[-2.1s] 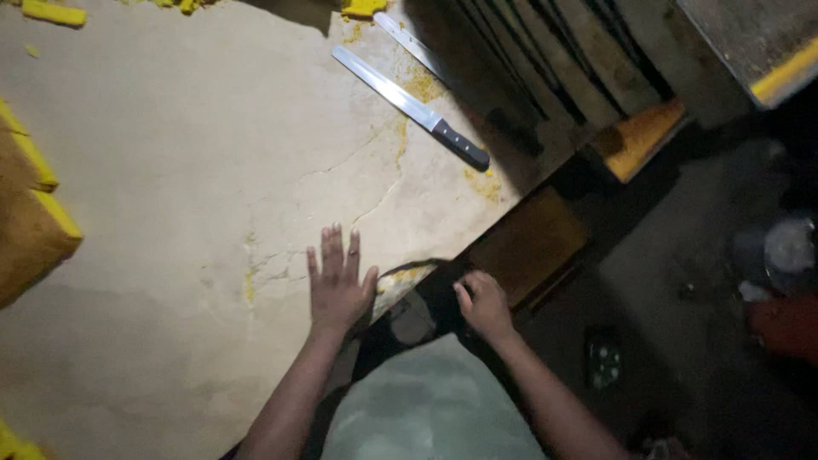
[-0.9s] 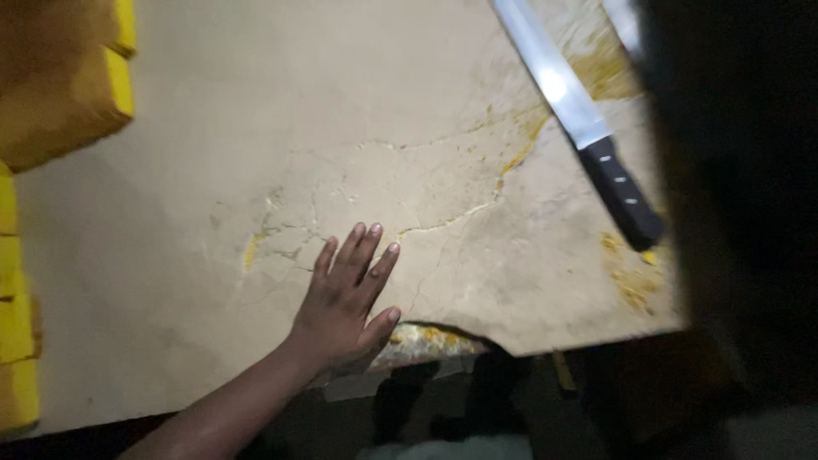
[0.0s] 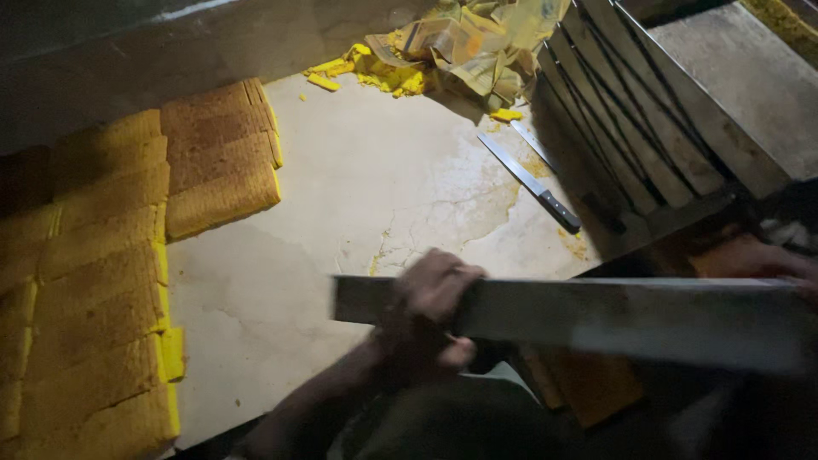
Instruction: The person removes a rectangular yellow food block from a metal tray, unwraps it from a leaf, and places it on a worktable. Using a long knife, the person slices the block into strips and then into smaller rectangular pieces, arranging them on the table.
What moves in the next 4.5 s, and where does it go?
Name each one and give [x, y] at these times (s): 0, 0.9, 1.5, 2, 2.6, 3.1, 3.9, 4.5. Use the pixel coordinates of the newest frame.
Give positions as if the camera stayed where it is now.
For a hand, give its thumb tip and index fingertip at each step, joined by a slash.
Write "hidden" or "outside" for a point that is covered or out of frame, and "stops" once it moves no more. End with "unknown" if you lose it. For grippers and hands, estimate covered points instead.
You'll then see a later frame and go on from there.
rectangular metal baking tray: [575, 319] [373, 281] [388, 273] [400, 268] [402, 267] [393, 284] [404, 266] [406, 269]
yellow sponge cake block: hidden [369, 281] [376, 274] [391, 272] [395, 270] [381, 278] [396, 266] [404, 271]
long flat palette knife: [552, 169] [519, 187] [396, 172] [299, 192] [423, 130] [429, 226] [484, 250] [396, 319]
left hand: [476, 342]/[473, 276] [396, 341]/[390, 345] [299, 256]/[273, 239] [296, 251]/[289, 248] [310, 258]/[296, 252] [307, 262]/[288, 246] [312, 280]/[293, 271] [307, 284]/[297, 282]
right hand: [612, 262]/[600, 265] [561, 214]/[569, 207] [480, 211]/[479, 207] [349, 208]/[328, 213] [450, 180]/[456, 181] [491, 254]/[478, 222] [528, 269]/[526, 266] [366, 360]/[377, 358]

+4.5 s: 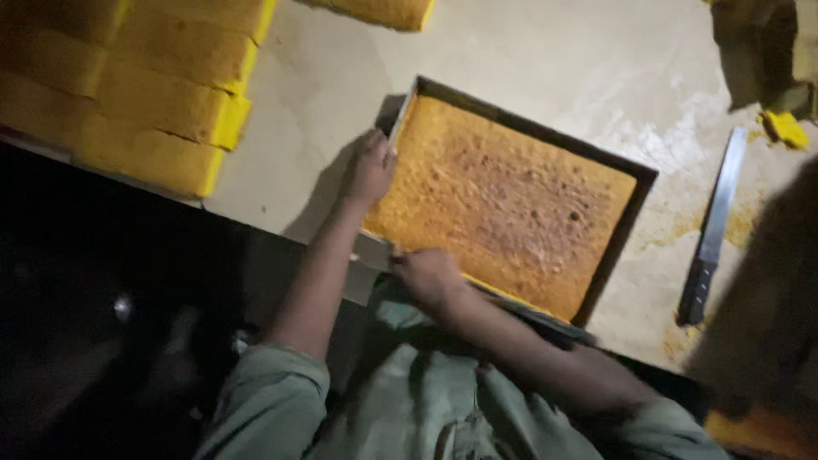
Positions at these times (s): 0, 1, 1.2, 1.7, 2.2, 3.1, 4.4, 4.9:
rectangular metal baking tray: [501, 208] [504, 224] [507, 218] [504, 220] [496, 204] [498, 178] [614, 51] outside
yellow sponge cake block: [498, 208] [495, 220] [498, 214] [498, 216] [493, 205] hidden [497, 181] [497, 181]
long flat palette knife: [460, 284] [376, 241] [388, 235] [405, 314] [755, 270] outside stops
left hand: [395, 145]/[386, 132] [401, 106]/[406, 104] [401, 109]/[402, 109] [414, 105]/[414, 106] [395, 91]/[395, 88] [340, 190]/[348, 173] [362, 92]/[363, 51] [615, 69]/[686, 3]
right hand: [399, 267]/[409, 270] [389, 175]/[396, 149] [398, 178]/[402, 157] [419, 242]/[419, 235] [725, 240]/[741, 229] [630, 277]/[630, 268] [768, 224]/outside outside

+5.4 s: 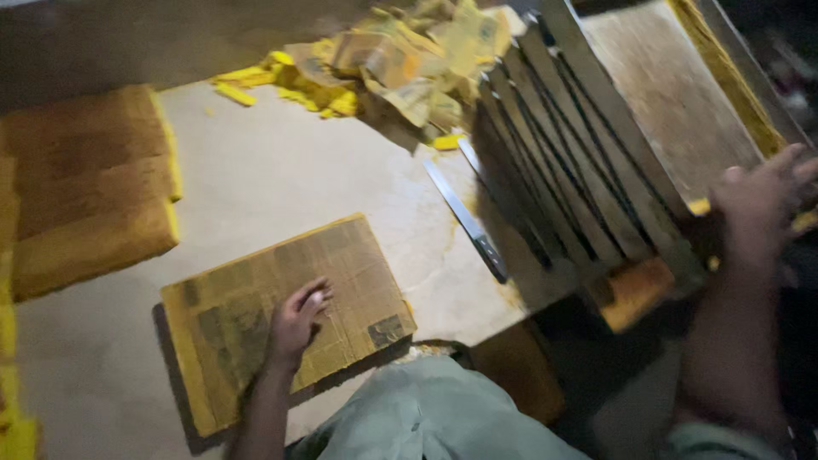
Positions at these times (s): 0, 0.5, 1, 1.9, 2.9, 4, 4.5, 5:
leaf-like paper liner: [288, 322] [288, 322] [272, 324] [282, 322] [272, 344] [290, 328] [336, 318] hidden
left hand: [317, 297]/[323, 284] [243, 358]/[227, 346] [205, 328]/[189, 313] [262, 342]/[263, 335] [223, 351]/[219, 353] [242, 371]/[239, 361] [375, 389]/[373, 368] [277, 385]/[272, 383]
right hand: [723, 166]/[756, 156] [431, 242]/[446, 228] [405, 257]/[416, 258] [376, 274]/[371, 247] [407, 87]/[406, 66] [350, 313]/[339, 302] [383, 347]/[357, 335] [461, 138]/[459, 127]

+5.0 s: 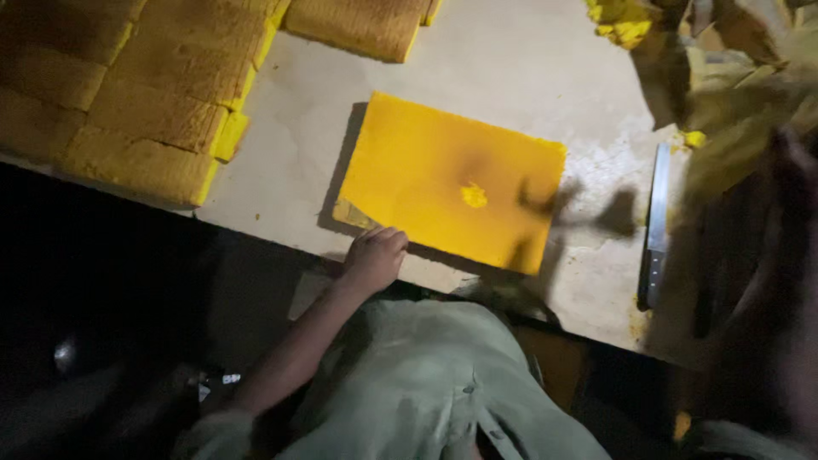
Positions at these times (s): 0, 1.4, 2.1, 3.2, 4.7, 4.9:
yellow sponge cake block: [451, 183] [451, 183] [451, 183] [451, 183] [451, 183] [500, 126]
left hand: [403, 254]/[400, 249] [363, 225]/[354, 226] [393, 248]/[400, 247] [295, 186]/[301, 173] [478, 229]/[476, 228] [442, 148]/[451, 127]
right hand: [751, 164]/[763, 150] [416, 281]/[415, 266] [460, 290]/[435, 278] [566, 247]/[564, 245] [532, 267]/[518, 263] [609, 234]/[623, 230]

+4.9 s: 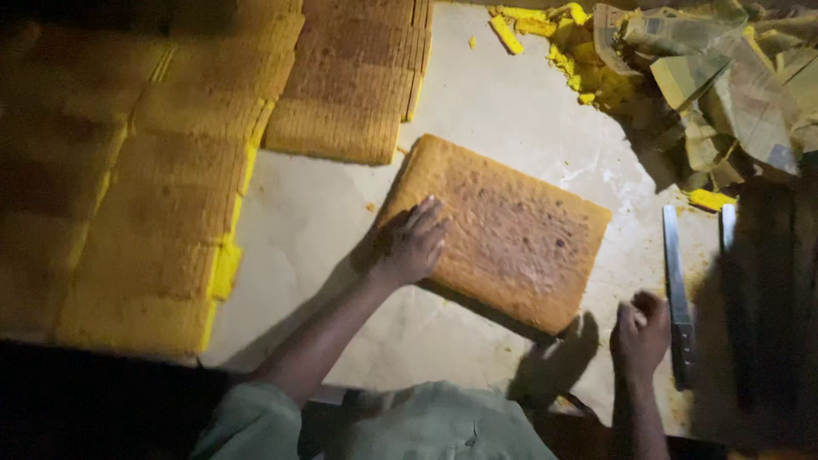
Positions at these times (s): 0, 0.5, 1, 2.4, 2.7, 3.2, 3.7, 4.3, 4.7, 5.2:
yellow sponge cake block: [496, 236] [457, 231] [470, 295] [470, 283] stops
long knife with riveted black handle: [676, 296] [676, 296] [676, 296] [479, 260] [481, 259] [478, 253] [476, 275] [463, 353] [424, 249] [428, 242]
left hand: [440, 247]/[446, 224] [456, 224]/[453, 177] [464, 304]/[455, 253] [419, 331]/[447, 291] [421, 329]/[448, 288] [420, 330]/[447, 285] [423, 327]/[449, 291] [428, 359]/[437, 301] [360, 338]/[377, 294] [367, 336]/[380, 288]
right hand: [625, 304]/[639, 298] [494, 246]/[525, 204] [519, 277]/[544, 240] [477, 295]/[484, 284] [476, 294]/[486, 280] [478, 298]/[483, 287] [471, 288]/[486, 284] [470, 394]/[483, 360] [430, 295]/[442, 272] [433, 281]/[444, 266]

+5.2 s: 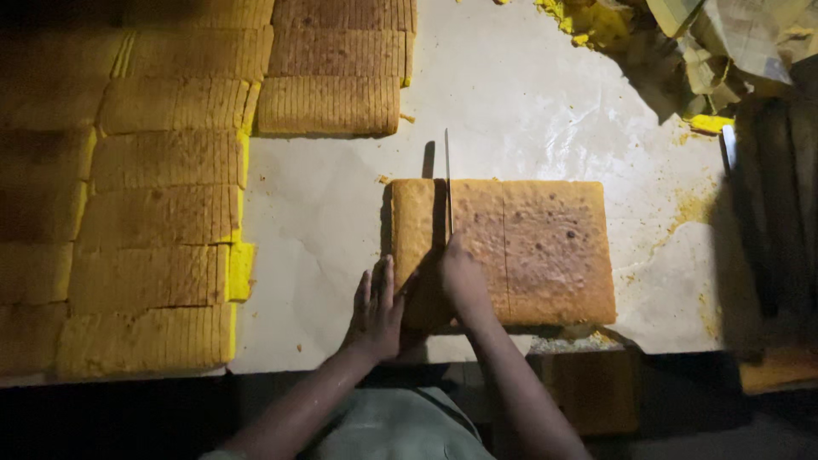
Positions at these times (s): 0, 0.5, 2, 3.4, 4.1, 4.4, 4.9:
yellow sponge cake block: [502, 252] [502, 252] [502, 252] [497, 252] [652, 223] stops
long knife with riveted black handle: [450, 217] [448, 256] [546, 223] [577, 285] [598, 327] [606, 284] [528, 252]
cut strip of yellow cake: hidden hidden [424, 247] [409, 246] [553, 241] [557, 244] [440, 280]
left hand: [400, 321]/[408, 271] [411, 304]/[410, 257] [520, 324]/[525, 273] [418, 272]/[410, 233] [483, 226]/[498, 200] [556, 213]/[567, 180] [407, 280]/[389, 251]
right hand: [452, 257]/[459, 240] [445, 282]/[458, 271] [544, 260]/[551, 252] [549, 350]/[569, 332] [547, 347]/[558, 351] [560, 315]/[570, 315] [523, 300]/[525, 288]

